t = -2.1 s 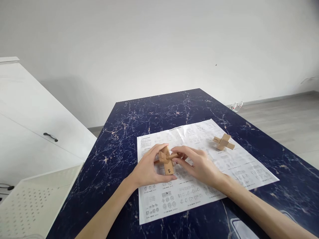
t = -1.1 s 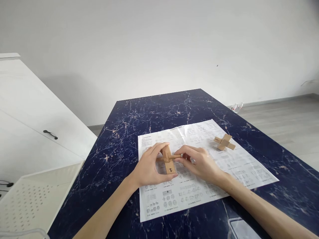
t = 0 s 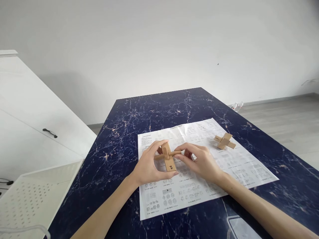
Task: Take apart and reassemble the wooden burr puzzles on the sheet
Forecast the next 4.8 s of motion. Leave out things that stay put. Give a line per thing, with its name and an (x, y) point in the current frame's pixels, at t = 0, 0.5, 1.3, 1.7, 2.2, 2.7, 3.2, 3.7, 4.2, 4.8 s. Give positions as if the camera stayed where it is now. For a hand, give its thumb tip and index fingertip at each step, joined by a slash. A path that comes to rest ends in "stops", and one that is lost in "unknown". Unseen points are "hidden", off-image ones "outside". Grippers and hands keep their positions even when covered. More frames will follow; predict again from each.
flat slotted wooden piece marked 1: (165, 153) (166, 151) (167, 150) (166, 152) (176, 168) (169, 155) (171, 154) (168, 151) (164, 150) (151, 141)
flat slotted wooden piece marked 2: (170, 162) (170, 162) (171, 160) (171, 164) (170, 167) (163, 165) (170, 164) (167, 161) (172, 142) (176, 136)
flat notched wooden piece marked 3: (173, 153) (173, 152) (175, 151) (175, 152) (174, 154) (171, 167) (175, 161) (175, 159) (178, 150) (181, 140)
left hand: (178, 174)/(170, 143) (179, 172)/(174, 148) (169, 152)/(175, 147) (172, 156)/(173, 146) (170, 150)/(176, 152) (160, 145)/(174, 147) (177, 179)/(175, 149) (173, 171)/(173, 144) (165, 150)/(170, 147) (152, 137)/(154, 139)
right hand: (177, 154)/(177, 153) (178, 153)/(178, 153) (177, 153)/(178, 153) (177, 154)/(177, 154) (175, 156)/(176, 156) (172, 165)/(177, 176) (177, 155)/(184, 166) (178, 153)/(190, 167) (181, 145)/(190, 160) (186, 137)/(196, 151)

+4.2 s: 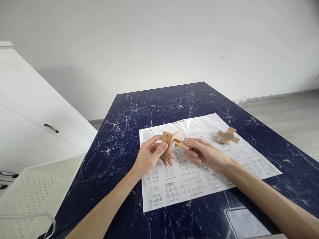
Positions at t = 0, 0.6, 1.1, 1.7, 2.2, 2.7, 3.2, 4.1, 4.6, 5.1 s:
flat slotted wooden piece marked 1: (166, 143) (153, 135) (149, 133) (144, 133) (141, 137) stops
flat slotted wooden piece marked 2: (174, 136) (178, 130) (177, 131) (173, 139) (169, 151) (167, 148) (165, 146) stops
flat notched wooden piece marked 3: (180, 144) (183, 133) (183, 135) (179, 142) (177, 152) (176, 150) (176, 149) (176, 148) (177, 149) (178, 150)
left hand: (167, 143)/(172, 141) (154, 131)/(155, 133) (147, 134)/(147, 139) (149, 131)/(147, 129) (175, 177)/(175, 139) (173, 172)/(172, 137) (171, 169)/(170, 135) (170, 164)/(167, 134) (170, 166)/(168, 135) (169, 168)/(168, 136)
right hand: (183, 139)/(193, 153) (188, 131)/(199, 145) (187, 132)/(197, 146) (184, 139)/(195, 152) (181, 148)/(193, 159) (181, 147)/(193, 158) (182, 145)/(193, 157) (183, 145)/(193, 157) stops

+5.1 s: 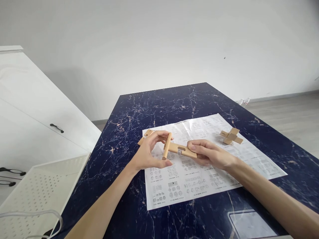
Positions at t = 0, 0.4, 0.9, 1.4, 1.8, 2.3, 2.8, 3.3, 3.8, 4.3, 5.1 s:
flat slotted wooden piece marked 2: (167, 146) (166, 144) (166, 144) (146, 132) (164, 147) (164, 148) (164, 151) (162, 154) (157, 147) (155, 144) (151, 139)
flat notched wooden piece marked 3: (181, 149) (180, 148) (181, 148) (185, 139) (180, 137) (177, 147) (175, 149) (168, 154) (163, 146) (159, 142) (153, 144)
left hand: (173, 167)/(172, 136) (173, 163)/(170, 134) (173, 163)/(169, 135) (156, 141)/(148, 124) (169, 160)/(166, 135) (171, 162)/(171, 142) (171, 163)/(170, 139) (175, 167)/(176, 147) (165, 150)/(167, 145) (161, 146)/(164, 138) (161, 147)/(155, 130)
right hand: (187, 146)/(197, 156) (187, 145)/(197, 157) (187, 144)/(196, 156) (193, 138)/(202, 151) (187, 138)/(195, 149) (180, 149)/(193, 158) (178, 155)/(185, 159) (184, 159)/(173, 156) (182, 156)/(176, 155) stops

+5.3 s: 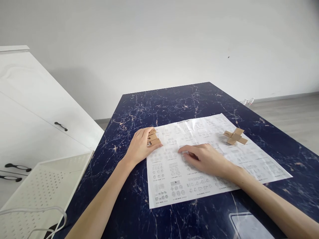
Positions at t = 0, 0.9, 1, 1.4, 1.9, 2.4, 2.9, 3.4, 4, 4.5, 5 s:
burr puzzle of square wooden bars: (235, 136) (235, 136) (235, 136) (233, 137) (231, 138) (183, 153) (177, 151) (179, 150) (180, 154) (181, 151) (181, 151)
left hand: (162, 145)/(155, 130) (177, 160)/(174, 159) (176, 159)/(173, 161) (174, 160)/(172, 162) (175, 160)/(172, 162) (190, 173)/(179, 137) (185, 165)/(177, 138) (187, 164)/(178, 138) (189, 171)/(182, 143) (189, 164)/(181, 139) (191, 163)/(182, 140)
right hand: (187, 154)/(179, 153) (187, 153)/(179, 153) (186, 153)/(179, 153) (218, 136)/(211, 131) (229, 140)/(226, 133) (188, 157)/(183, 142) (186, 154)/(179, 150) (189, 151)/(191, 159) (187, 156)/(190, 163) (188, 155)/(187, 161) (186, 157)/(183, 161)

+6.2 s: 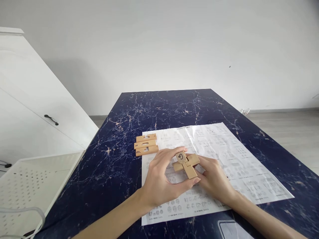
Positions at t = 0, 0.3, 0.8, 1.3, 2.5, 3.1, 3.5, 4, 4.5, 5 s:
burr puzzle of square wooden bars: (186, 164) (185, 163) (182, 156) (183, 163) (183, 164) (183, 162) stops
left hand: (197, 180)/(187, 150) (197, 180)/(185, 150) (188, 162)/(179, 148) (182, 154)/(181, 174) (194, 175)/(187, 166) (193, 172)/(185, 164) (192, 170)/(184, 167) (192, 169)/(184, 167) (194, 169)/(184, 160) (192, 172)/(188, 167)
right hand: (188, 165)/(188, 173) (187, 167)/(185, 171) (185, 161)/(187, 168) (188, 163)/(189, 168) (190, 160)/(199, 177) (190, 160)/(197, 176) (189, 158)/(197, 175) (188, 156)/(195, 174) (191, 154)/(192, 174) (191, 162)/(197, 177)

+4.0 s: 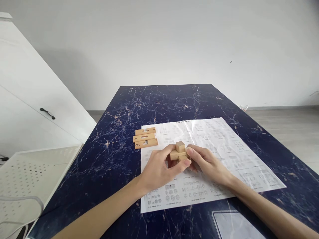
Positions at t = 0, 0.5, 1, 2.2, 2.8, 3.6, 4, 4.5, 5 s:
left hand: (190, 161)/(182, 158) (192, 160)/(182, 152) (190, 163)/(186, 159) (191, 168)/(186, 162) (190, 165)/(186, 152) (191, 160)/(179, 146) (191, 169)/(182, 136) (189, 172)/(181, 143) (190, 170)/(182, 141)
right hand: (186, 148)/(192, 165) (189, 146)/(189, 166) (189, 154)/(194, 168) (189, 158)/(197, 170) (188, 150)/(191, 169) (186, 150)/(190, 167) (184, 155)/(191, 169) (184, 158)/(188, 171) (188, 151)/(191, 163)

